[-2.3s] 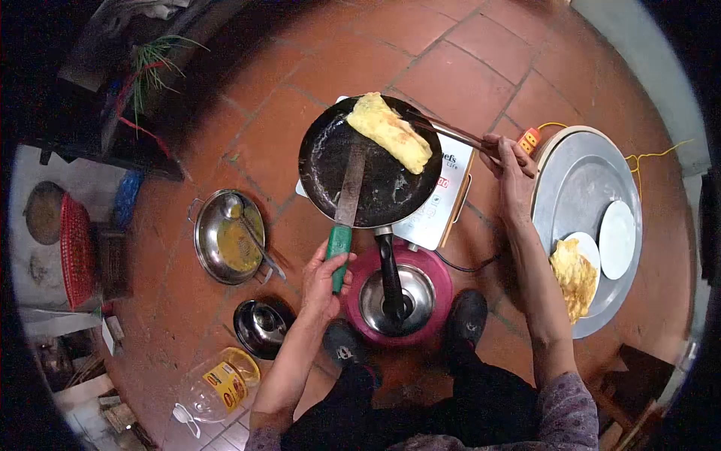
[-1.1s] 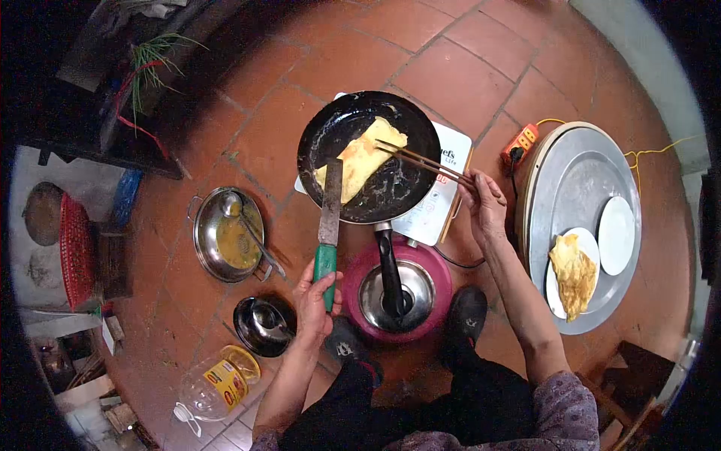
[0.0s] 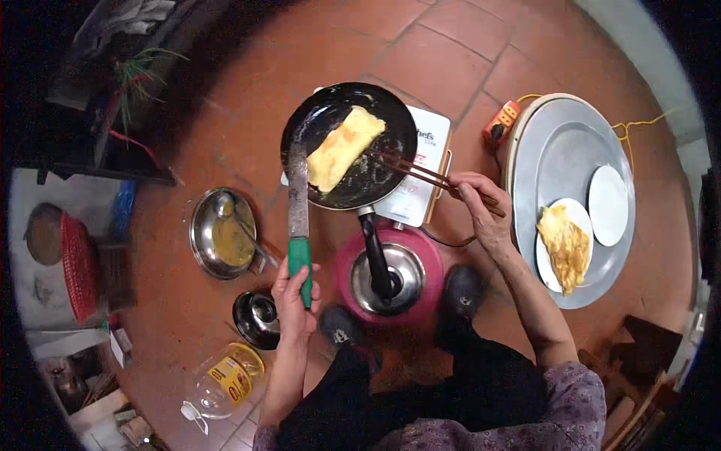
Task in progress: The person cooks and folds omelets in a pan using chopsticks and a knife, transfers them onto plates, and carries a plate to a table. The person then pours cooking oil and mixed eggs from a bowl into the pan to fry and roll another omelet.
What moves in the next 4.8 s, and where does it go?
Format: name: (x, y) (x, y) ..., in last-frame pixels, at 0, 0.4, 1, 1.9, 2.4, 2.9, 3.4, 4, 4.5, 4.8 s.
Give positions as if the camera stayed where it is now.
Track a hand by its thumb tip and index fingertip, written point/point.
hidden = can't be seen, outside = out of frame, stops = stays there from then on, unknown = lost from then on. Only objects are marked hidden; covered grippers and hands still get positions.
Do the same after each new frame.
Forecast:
rolled yellow omelet: (344, 148) (332, 149) (329, 147) (322, 140) (326, 132) (326, 118) (325, 110) (324, 119) (321, 126) (313, 134)
green-handled knife: (299, 223) (288, 228) (290, 232) (316, 233) (311, 201) (310, 184) (308, 179) (306, 201) (298, 219) (294, 230)
pair of wooden chopsticks: (434, 178) (401, 194) (349, 192) (338, 178) (363, 163) (364, 136) (356, 122) (366, 144) (366, 155) (362, 169)
left hand: (303, 268)/(297, 252) (295, 271)/(290, 257) (295, 274)/(293, 260) (314, 270)/(314, 259) (317, 223)/(315, 216) (315, 205)/(314, 200) (314, 201)/(312, 194) (313, 241)/(310, 224) (308, 264)/(301, 245) (306, 275)/(298, 255)
right hand: (463, 186)/(453, 179) (429, 208)/(421, 201) (378, 228)/(369, 220) (365, 219)/(355, 206) (392, 220)/(383, 204) (383, 190)/(374, 175) (379, 174)/(369, 162) (403, 211)/(385, 196) (408, 239)/(391, 220) (406, 253)/(389, 235)

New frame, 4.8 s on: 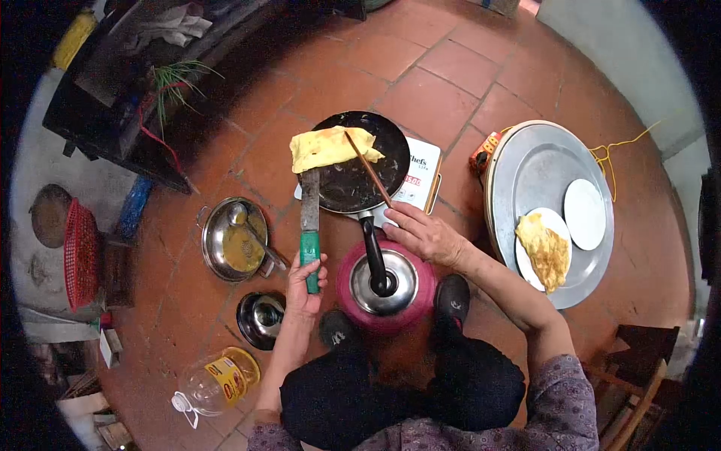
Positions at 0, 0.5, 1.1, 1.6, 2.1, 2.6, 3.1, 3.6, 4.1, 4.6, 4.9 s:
rolled yellow omelet: (332, 148) (337, 157) (343, 138) (593, 143) (598, 209) (602, 212) (583, 208) stops
green-handled knife: (310, 225) (316, 232) (312, 226) (519, 184) (561, 217) (501, 216) (515, 193) (521, 197) stops
pair of wooden chopsticks: (371, 173) (375, 183) (389, 172) (620, 208) (603, 238) (616, 237) (585, 234) (575, 262) (580, 228) stops
two-handled steel pot: (237, 239) (237, 239) (237, 239) (237, 239) (237, 239) (237, 239) (237, 239) (237, 239) (232, 240) (224, 242) (223, 226)
steel ladle: (256, 236) (256, 236) (256, 236) (256, 236) (256, 236) (256, 236) (256, 236) (256, 236) (256, 236) (256, 236) (241, 219)
left hand: (317, 263)/(311, 247) (322, 268)/(316, 251) (322, 272)/(315, 251) (525, 238)/(524, 209) (570, 238)/(568, 227) (513, 252)/(510, 236) (503, 242)/(504, 210) (374, 268)/(375, 278) (255, 258)/(267, 260) (250, 264)/(251, 264) (259, 256)/(257, 260)
right hand: (402, 239)/(390, 223) (406, 248)/(391, 233) (422, 257)/(410, 240) (608, 290)/(617, 280) (598, 275)/(601, 266) (614, 281)/(619, 273) (574, 280)/(574, 272) (574, 238)/(571, 227) (280, 261)/(275, 249) (268, 250)/(269, 234) (267, 264)/(267, 238)

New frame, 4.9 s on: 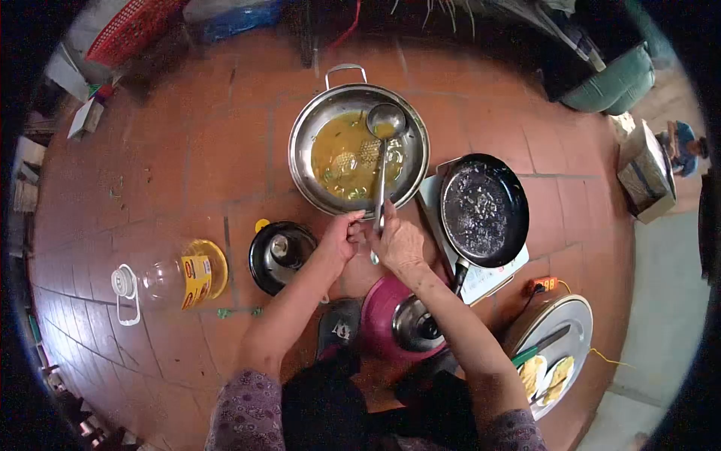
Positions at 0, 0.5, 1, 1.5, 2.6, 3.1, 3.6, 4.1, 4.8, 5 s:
two-handled steel pot: (358, 150) (432, 162) (524, 203) (541, 200) (507, 167) (508, 169) (521, 181) (526, 172) (534, 179) (540, 182)
steel ladle: (382, 163) (494, 206) (545, 277) (585, 255) (564, 238) (541, 247) (528, 244) (525, 252) (547, 243) (532, 255)
left hand: (362, 212)/(355, 214) (411, 241)/(401, 234) (468, 267)/(464, 258) (484, 243)/(479, 234) (463, 201)/(458, 194) (465, 200)/(458, 171) (474, 195)/(477, 162) (479, 193)/(482, 160) (487, 192)/(496, 152) (491, 192)/(507, 155)
right hand: (371, 232)/(389, 208) (500, 274)/(487, 267) (564, 339)/(557, 318) (588, 320)/(591, 294) (562, 303)/(566, 284) (544, 301)/(547, 281) (532, 299)/(534, 273) (528, 311)/(531, 288) (542, 300)/(545, 280) (534, 305)/(537, 284)

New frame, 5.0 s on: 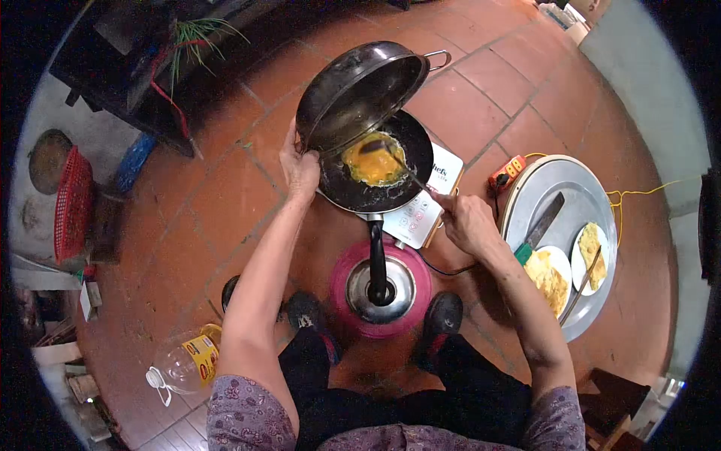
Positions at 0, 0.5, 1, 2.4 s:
steel ladle: (403, 167) (399, 163) (419, 126) (416, 140)
right hand: (450, 211)/(437, 188) (451, 206)/(433, 184) (457, 185)/(446, 154) (457, 196)/(446, 172)

